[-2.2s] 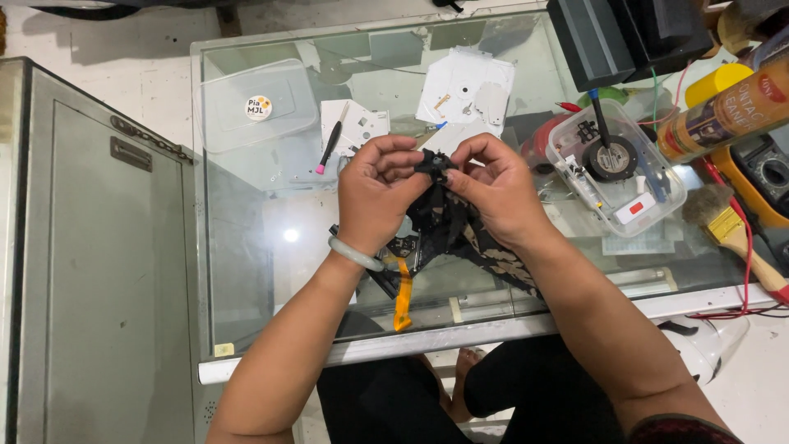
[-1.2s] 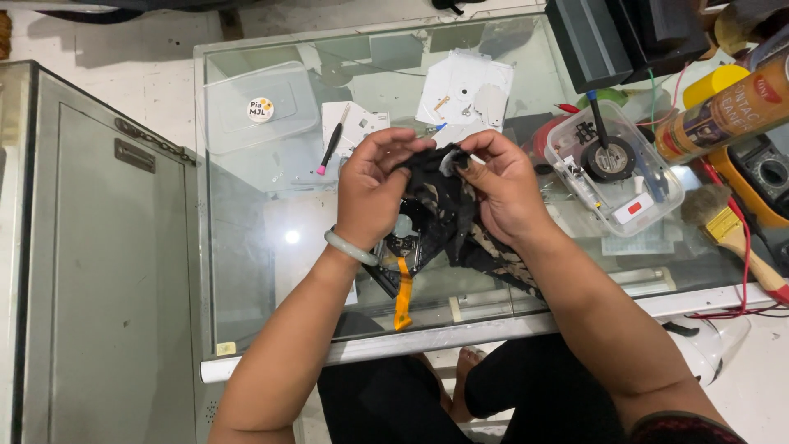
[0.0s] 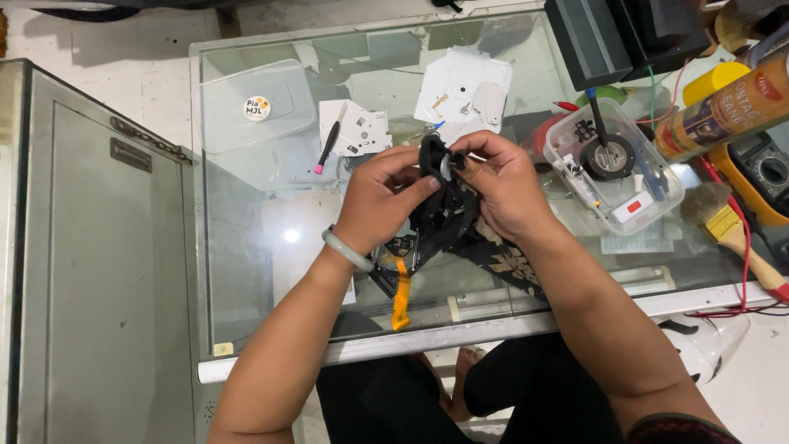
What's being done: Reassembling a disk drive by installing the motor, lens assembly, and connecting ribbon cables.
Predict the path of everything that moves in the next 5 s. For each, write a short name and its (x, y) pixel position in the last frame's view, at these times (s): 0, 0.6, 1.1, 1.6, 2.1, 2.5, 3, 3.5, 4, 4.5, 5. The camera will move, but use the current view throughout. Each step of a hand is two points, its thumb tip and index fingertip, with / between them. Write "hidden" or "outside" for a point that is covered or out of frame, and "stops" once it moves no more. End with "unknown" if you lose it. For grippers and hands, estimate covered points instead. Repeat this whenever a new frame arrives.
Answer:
left hand: (432, 178)/(434, 154) (441, 178)/(431, 149) (431, 179)/(425, 166) (427, 171)/(418, 158) (420, 166)/(416, 153) (430, 166)/(415, 146) (429, 165)/(416, 151) (435, 177)/(417, 148) (424, 162)/(414, 144) (398, 164)/(404, 133) (446, 175)/(436, 144)
right hand: (451, 158)/(453, 148) (448, 164)/(449, 155) (442, 180)/(443, 158) (439, 177)/(442, 156) (451, 162)/(450, 141) (453, 162)/(452, 144) (449, 169)/(448, 153) (452, 164)/(451, 149) (444, 167)/(446, 156) (452, 159)/(451, 147) (454, 165)/(464, 151)

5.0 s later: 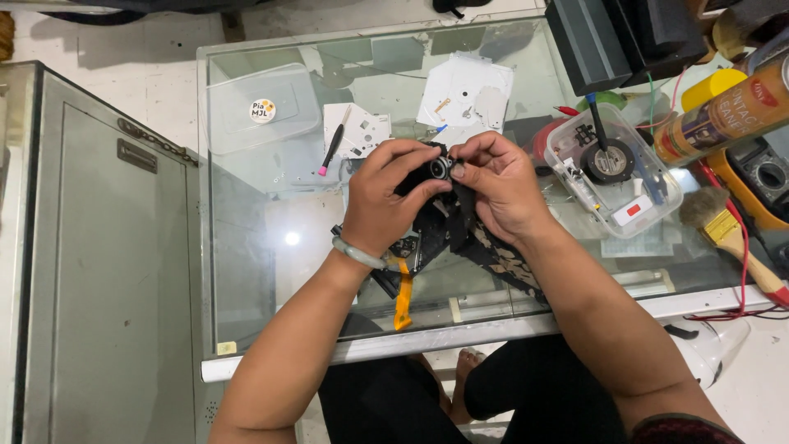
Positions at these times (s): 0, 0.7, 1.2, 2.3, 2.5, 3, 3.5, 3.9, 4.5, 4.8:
black patterned cloth: (471, 237) (466, 231) (465, 232) (463, 229) (460, 231) (491, 204) (492, 232) (655, 184) (693, 190) (693, 164)
small round spindle motor: (440, 168) (438, 164) (440, 161) (442, 165) (437, 167) (429, 155) (398, 139) (390, 137) (397, 135) (406, 143)
left hand: (449, 177)/(439, 147) (444, 172)/(442, 144) (440, 168)/(436, 140) (450, 172)/(449, 143) (444, 174)/(442, 145) (431, 168)/(422, 140) (386, 143)/(394, 128) (378, 142)/(383, 127) (387, 143)/(393, 124) (401, 156)/(401, 126)
right hand: (457, 168)/(466, 154) (448, 171)/(456, 141) (471, 154)/(459, 142) (453, 173)/(461, 164) (446, 174)/(454, 162) (484, 135)/(488, 116) (469, 178)/(460, 168) outside (737, 154)/(755, 113) (500, 151)/(487, 141)

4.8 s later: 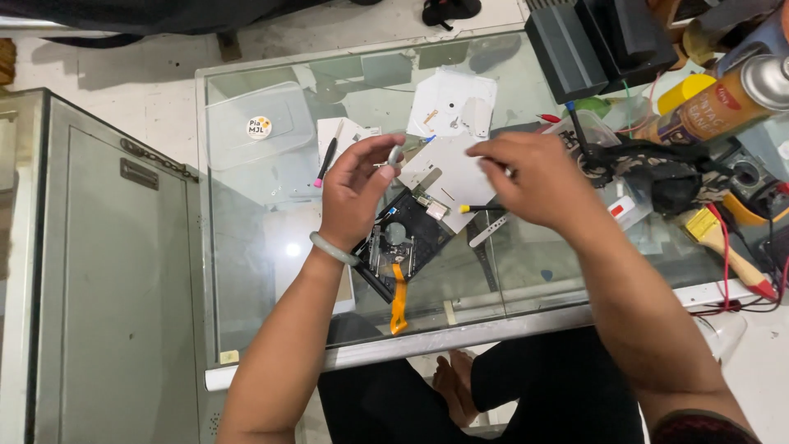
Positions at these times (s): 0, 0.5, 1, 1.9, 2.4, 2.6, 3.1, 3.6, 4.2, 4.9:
small round spindle motor: (396, 154) (424, 175) (428, 184) (431, 183) (423, 168) (427, 171) (429, 187) stops
left hand: (392, 167)/(391, 139) (429, 186)/(418, 146) (415, 174)/(409, 153) (415, 177)/(420, 166) (405, 165)/(412, 161) (405, 171)/(414, 171) (410, 182)/(423, 175) (426, 185)/(426, 169) (426, 188)/(420, 173) (428, 192)/(422, 173)
right hand: (485, 159)/(473, 151) (439, 176)/(429, 177) (443, 180)/(433, 185) (444, 174)/(435, 175) (431, 185)/(434, 158) (436, 178)/(437, 162) (439, 191)/(440, 177) (436, 188)/(441, 171) (432, 190)/(437, 176) (443, 183)/(442, 172)

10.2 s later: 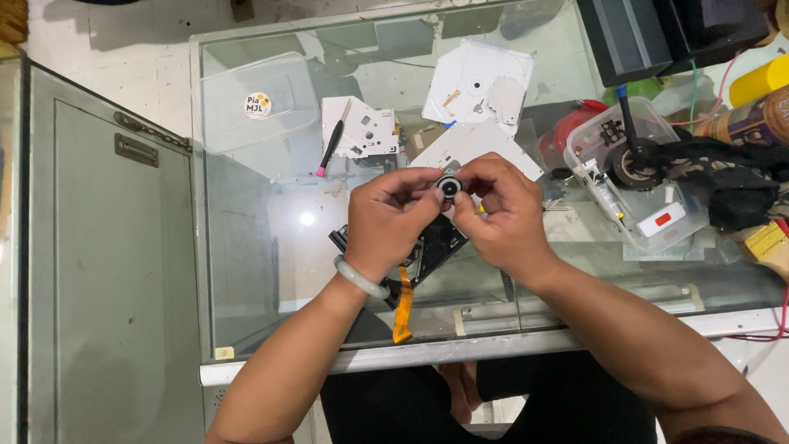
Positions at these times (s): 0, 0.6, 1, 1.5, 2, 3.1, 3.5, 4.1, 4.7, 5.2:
small round spindle motor: (449, 186) (450, 182) (446, 175) (448, 182) (451, 195) (460, 209) (450, 188) (451, 197) (436, 170) (401, 162)
left hand: (441, 193)/(439, 171) (442, 185)/(440, 165) (435, 176)/(433, 150) (441, 182)/(447, 172) (450, 204)/(453, 179) (459, 218)/(457, 204) (438, 190)/(445, 182) (439, 193)/(442, 189) (428, 173)/(433, 152) (402, 162)/(401, 141)
right hand: (459, 192)/(459, 177) (460, 186)/(455, 179) (463, 177)/(460, 163) (451, 196)/(459, 174) (459, 202)/(460, 167) (470, 219)/(471, 190) (472, 191)/(469, 180) (480, 201)/(471, 186) (466, 172)/(464, 164) (465, 161)/(457, 151)

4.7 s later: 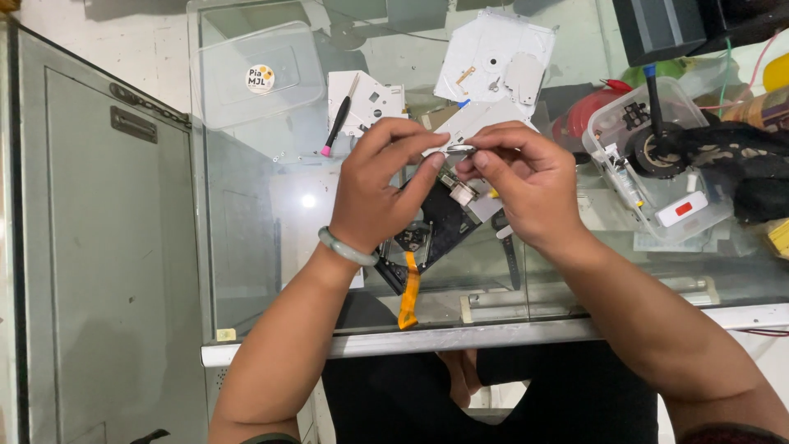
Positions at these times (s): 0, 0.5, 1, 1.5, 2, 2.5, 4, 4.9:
small round spindle motor: (452, 149) (413, 140) (387, 149) (444, 161) (482, 51) (464, 65) (464, 65) hidden
black screwdriver with yellow cap: hidden (508, 206) (508, 206) (508, 206) (508, 206) (508, 206) (508, 206) (526, 275)
left hand: (440, 154)/(446, 131) (411, 142)/(411, 119) (380, 139)/(387, 133) (431, 153)/(437, 135) (390, 131)/(398, 121) (376, 139)/(397, 120) (351, 150)/(390, 103) (415, 194)/(421, 160)
right hand: (479, 155)/(477, 145) (479, 142)/(471, 131) (523, 104)/(508, 94) (463, 160)/(452, 160) (520, 41)/(506, 56) (547, 10)/(537, 28) (433, 274)/(402, 268) (497, 247)/(502, 236)

